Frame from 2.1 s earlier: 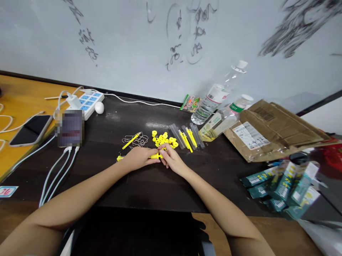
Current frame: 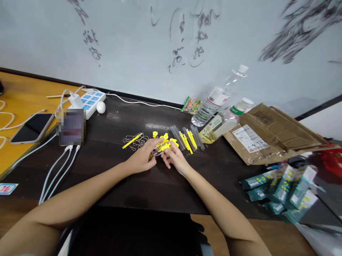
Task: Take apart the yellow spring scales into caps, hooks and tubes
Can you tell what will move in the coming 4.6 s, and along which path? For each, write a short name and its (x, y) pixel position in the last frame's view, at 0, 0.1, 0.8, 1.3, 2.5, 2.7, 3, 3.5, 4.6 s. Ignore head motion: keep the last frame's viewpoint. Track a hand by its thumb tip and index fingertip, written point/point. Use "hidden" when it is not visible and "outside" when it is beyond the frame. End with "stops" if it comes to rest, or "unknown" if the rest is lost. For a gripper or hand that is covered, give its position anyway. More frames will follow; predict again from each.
yellow spring scale with clear tube: (150, 152) (150, 152) (148, 151) (147, 153) (148, 154) (148, 154) (148, 155) (146, 157) (145, 157)
yellow scale cap: (168, 146) (167, 146) (165, 144) (162, 146) (163, 147) (165, 148) (165, 150) (164, 152) (163, 154)
metal ring handle: (158, 152) (158, 152) (158, 153) hidden (163, 157) hidden hidden hidden hidden
left hand: (153, 157)/(164, 139) (153, 152)/(161, 137) (157, 148)/(161, 146) (156, 152)/(157, 146) (159, 151)/(161, 147) (159, 153)/(161, 149) (159, 155)/(159, 152) (159, 157)/(157, 154) (162, 157)/(154, 160)
right hand: (164, 149)/(165, 147) (163, 151)/(165, 147) (162, 152)/(164, 154) (161, 151)/(161, 156) (163, 151)/(166, 154) (161, 152)/(164, 149) (163, 152)/(162, 150) (160, 155)/(162, 154) (161, 155)/(159, 154)

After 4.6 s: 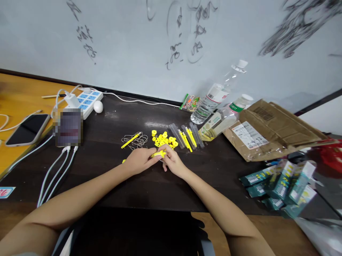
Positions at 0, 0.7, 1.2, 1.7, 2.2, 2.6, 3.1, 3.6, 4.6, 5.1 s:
yellow spring scale with clear tube: (144, 157) (143, 158) (142, 157) (142, 157) (144, 159) (138, 159) (139, 160) (139, 163) (136, 161) (136, 160)
yellow scale cap: (162, 154) (162, 155) (162, 154) (161, 155) (163, 160) (161, 157) (161, 161) (162, 167) (161, 160) (161, 159)
yellow plastic rod: (130, 141) (130, 141) (130, 141) (130, 141) (130, 141) (130, 141) (130, 141) (128, 141) (197, 135) hidden
metal ring handle: hidden (163, 161) (163, 160) (161, 156) (160, 153) (159, 150) (149, 145) hidden hidden hidden
left hand: (161, 157)/(153, 160) (161, 158)/(153, 158) (160, 156)/(153, 158) (161, 160)/(151, 158) (166, 170)/(155, 165) (162, 160)/(152, 157) (162, 164)/(153, 160) (161, 170)/(153, 166) (160, 163)/(157, 162) (160, 162)/(157, 159)
right hand: (160, 155)/(158, 154) (161, 156)/(157, 153) (160, 156)/(157, 153) (161, 155)/(157, 153) (163, 150)/(161, 150) (162, 148)/(160, 149) (152, 144)/(147, 145) (132, 140)/(129, 138) (207, 138)/(200, 134) (166, 156)/(166, 152)

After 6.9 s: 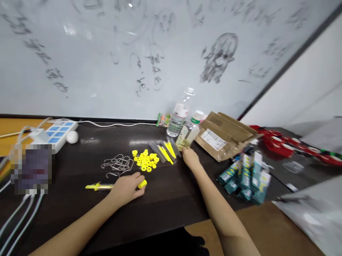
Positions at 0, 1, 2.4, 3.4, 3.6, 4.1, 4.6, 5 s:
yellow scale cap: (143, 184) (142, 185) (143, 182) (149, 179) (148, 177) (148, 179) (148, 178) (150, 176)
left hand: (144, 185)/(140, 185) (148, 188)/(141, 183) (139, 187)/(142, 178) stops
right hand: (186, 153)/(183, 153) (142, 183)/(143, 187) (146, 183)/(144, 180) (148, 182)/(147, 177) (147, 180)/(147, 177) (145, 183)/(144, 180) (146, 181)/(145, 178) (149, 171)/(151, 174)

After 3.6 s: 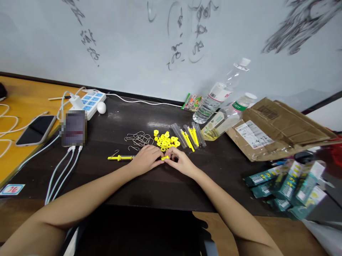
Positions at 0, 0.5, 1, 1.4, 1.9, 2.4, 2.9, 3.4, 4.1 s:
left hand: (164, 162)/(162, 158) (162, 164)/(161, 159) (162, 164)/(162, 159) (162, 163)/(161, 159) (162, 162)/(161, 160) (162, 161)/(161, 159) (162, 159)/(161, 159) (162, 160)/(161, 160) (170, 184)/(164, 179)
right hand: (165, 161)/(166, 158) (163, 162)/(162, 160) (164, 161)/(163, 158) (168, 152)/(170, 155) (165, 158)/(168, 160) (171, 149)/(173, 154) (169, 157)/(168, 154) (171, 152)/(170, 152) (169, 151)/(170, 151)

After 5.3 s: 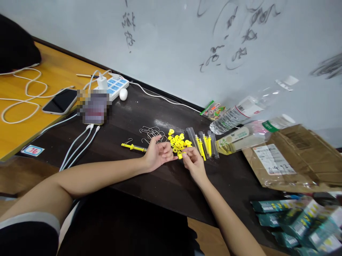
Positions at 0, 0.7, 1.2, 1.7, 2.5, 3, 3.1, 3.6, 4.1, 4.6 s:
left hand: (161, 135)/(162, 151) (161, 134)/(162, 151) (162, 134)/(162, 151) (162, 134)/(163, 151) (163, 132)/(164, 151) (177, 157)/(176, 160) (177, 158)/(177, 160) (179, 169)/(176, 170) (177, 192)/(171, 187) (177, 195)/(169, 188)
right hand: (183, 154)/(184, 153) (181, 156)/(182, 155) (181, 156)/(183, 155) (181, 157)/(182, 155) (180, 157)/(182, 156) (179, 161)/(181, 159) (181, 159)/(183, 159) (186, 152)/(188, 156) (184, 153)/(186, 156) (183, 154)/(184, 156)

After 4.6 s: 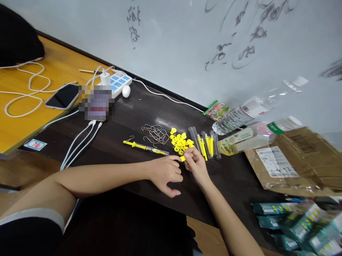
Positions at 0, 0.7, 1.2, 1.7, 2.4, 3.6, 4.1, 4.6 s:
left hand: (178, 194)/(171, 186) (179, 195)/(171, 184) (169, 136)/(166, 151) (168, 136)/(166, 150) (166, 132)/(165, 148) (168, 134)/(166, 148) (180, 161)/(183, 162) (182, 160)/(182, 160)
right hand: (185, 154)/(186, 156) (184, 154)/(185, 155) (187, 156)/(186, 156) (186, 156)/(182, 155) (183, 158)/(179, 157) (181, 159)/(179, 159) (189, 153)/(189, 156) (188, 153)/(189, 157)

